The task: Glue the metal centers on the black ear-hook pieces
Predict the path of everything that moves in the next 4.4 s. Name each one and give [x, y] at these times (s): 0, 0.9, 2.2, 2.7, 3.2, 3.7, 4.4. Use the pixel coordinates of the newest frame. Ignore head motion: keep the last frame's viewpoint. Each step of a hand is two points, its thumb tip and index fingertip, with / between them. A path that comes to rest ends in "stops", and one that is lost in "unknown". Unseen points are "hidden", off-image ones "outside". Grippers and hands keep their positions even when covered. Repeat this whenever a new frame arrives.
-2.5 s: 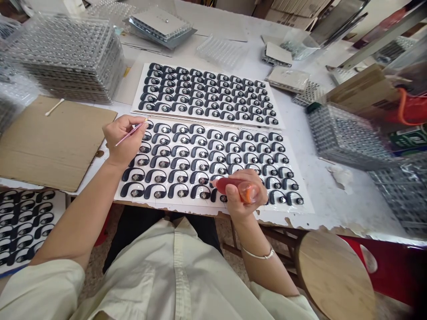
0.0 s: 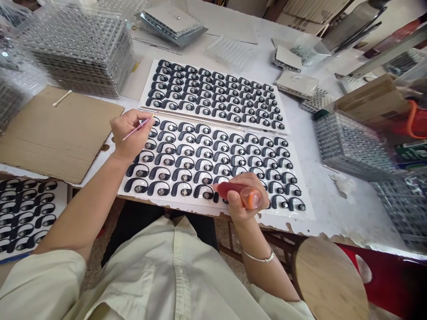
red glue squeeze bottle: [238, 194] [236, 194] [247, 161] [239, 165] stops
right hand: [227, 189]/[232, 185] [225, 191]/[230, 184] [242, 157]/[245, 153] [228, 161]/[235, 159] stops

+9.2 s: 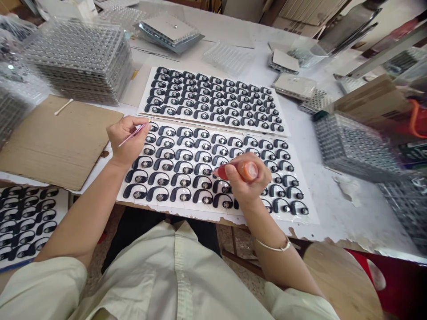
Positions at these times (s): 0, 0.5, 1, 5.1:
red glue squeeze bottle: [238, 171] [235, 171] [233, 172] [297, 127]
thin pink applicator stick: [132, 135] [133, 135] [132, 136] [170, 159]
left hand: [149, 125]/[147, 122] [149, 125]/[147, 122] [148, 125]/[147, 122] [188, 151]/[190, 152]
right hand: [225, 164]/[233, 167] [224, 166]/[232, 169] [221, 168]/[231, 167] [344, 96]/[277, 125]

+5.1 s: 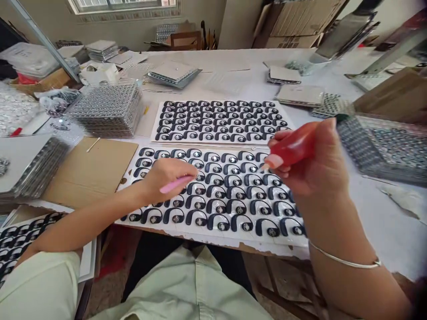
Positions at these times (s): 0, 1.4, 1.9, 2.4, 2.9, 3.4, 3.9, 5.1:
red glue squeeze bottle: [295, 146] [216, 172] [214, 173] [213, 174] [214, 175] [215, 175] [219, 174] [200, 204]
thin pink applicator stick: [177, 183] [182, 211] stops
left hand: [194, 175]/[196, 175] [194, 191]/[192, 191] [193, 190]/[194, 189] [194, 191]/[194, 190] [194, 191]/[194, 190] [194, 190]/[192, 191] [193, 190]/[193, 190] [192, 193]/[195, 192]
right hand: [330, 117]/[276, 145] [208, 172]/[213, 166] [206, 174]/[211, 167] [206, 175]/[210, 167] [205, 177]/[211, 167] [206, 178]/[212, 168] [214, 175]/[217, 164] [211, 205]/[196, 193]

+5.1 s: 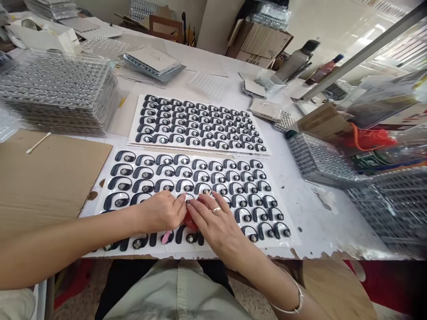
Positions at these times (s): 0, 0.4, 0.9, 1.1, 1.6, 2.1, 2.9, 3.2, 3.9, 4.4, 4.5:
red glue squeeze bottle: [191, 220] [266, 211] [218, 208] [215, 207] [212, 206] [212, 206] [215, 207] [216, 208] stops
thin pink applicator stick: [170, 230] [169, 230] [170, 230] [169, 229] [169, 229] [169, 229] [169, 229] [169, 229] [156, 192] [103, 148] [102, 148]
left hand: [181, 206]/[183, 204] [179, 205]/[183, 202] [182, 205]/[182, 202] [182, 205]/[182, 203] [183, 205]/[182, 203] [182, 205]/[182, 203] [181, 204]/[182, 202] [181, 205]/[182, 203] [171, 177]/[174, 179] [125, 141]/[120, 137] [126, 140]/[120, 136]
right hand: [202, 220]/[187, 207] [239, 211]/[273, 199] [206, 207]/[215, 193] [204, 206]/[211, 193] [201, 204]/[207, 192] [202, 204]/[208, 192] [205, 204]/[211, 194] [205, 205]/[211, 194] [205, 206]/[211, 196] stops

